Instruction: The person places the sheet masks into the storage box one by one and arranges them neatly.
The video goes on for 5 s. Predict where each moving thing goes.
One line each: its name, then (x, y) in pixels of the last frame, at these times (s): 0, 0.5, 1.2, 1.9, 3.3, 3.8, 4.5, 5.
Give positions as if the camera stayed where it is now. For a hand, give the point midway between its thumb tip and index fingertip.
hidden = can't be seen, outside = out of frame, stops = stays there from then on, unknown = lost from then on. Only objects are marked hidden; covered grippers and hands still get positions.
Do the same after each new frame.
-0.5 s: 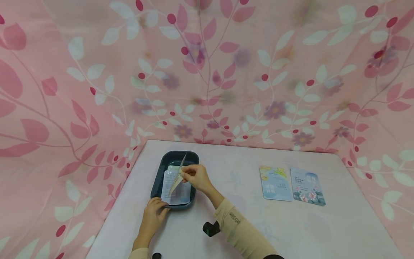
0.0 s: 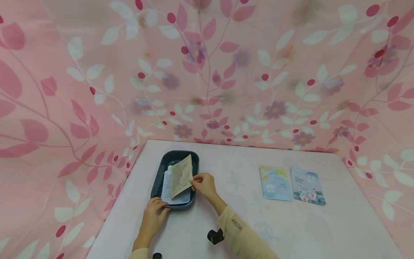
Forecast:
right hand: (190, 182) (189, 189) (197, 187) (216, 184) (260, 187) (274, 189) (290, 196) (289, 199)

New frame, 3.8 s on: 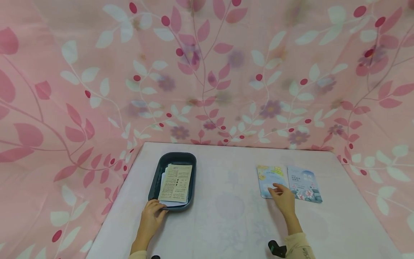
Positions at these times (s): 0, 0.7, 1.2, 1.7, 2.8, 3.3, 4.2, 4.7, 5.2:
light blue and yellow sheet mask packet: (272, 181) (272, 181) (272, 181) (272, 181) (273, 182) (272, 182) (270, 181) (268, 175) (263, 169)
right hand: (271, 188) (286, 195) (286, 197) (285, 198) (284, 198) (284, 199) (283, 194) (280, 181) (274, 174)

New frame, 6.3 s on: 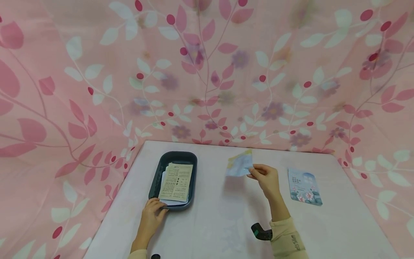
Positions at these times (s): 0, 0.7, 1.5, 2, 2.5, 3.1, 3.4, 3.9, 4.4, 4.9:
light blue and yellow sheet mask packet: (240, 164) (225, 164) (209, 168) (202, 171) (197, 176) (191, 179) (188, 181) (185, 182) (182, 183) (179, 183)
right hand: (250, 169) (234, 169) (218, 171) (209, 174) (203, 178) (200, 181) (197, 183) (194, 185) (193, 185) (189, 187)

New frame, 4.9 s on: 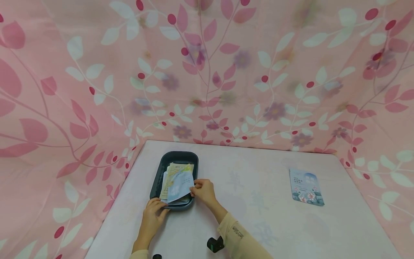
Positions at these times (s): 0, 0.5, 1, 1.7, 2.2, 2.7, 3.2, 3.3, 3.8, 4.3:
right hand: (190, 187) (187, 188) (186, 191) (189, 191) (202, 187) (212, 187) (221, 185) (223, 185) (233, 181) (243, 181)

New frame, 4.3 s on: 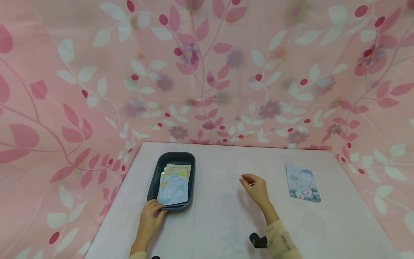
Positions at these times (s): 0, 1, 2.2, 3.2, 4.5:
right hand: (240, 179) (259, 179) (285, 184) (304, 193) (322, 203)

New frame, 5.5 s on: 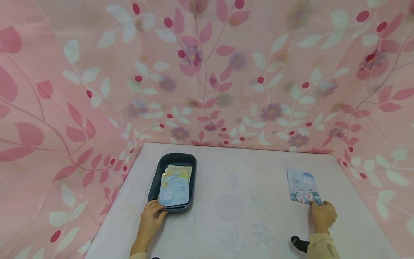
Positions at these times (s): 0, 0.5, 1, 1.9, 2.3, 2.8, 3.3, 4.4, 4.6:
blue sheet mask packet with pink lotus print: (303, 187) (303, 189) (300, 189) (294, 181) (286, 173) (274, 171) (265, 169) (239, 165) (234, 165)
right hand: (320, 204) (317, 206) (313, 207) (308, 196) (301, 188) (286, 185) (278, 183) (254, 177) (249, 177)

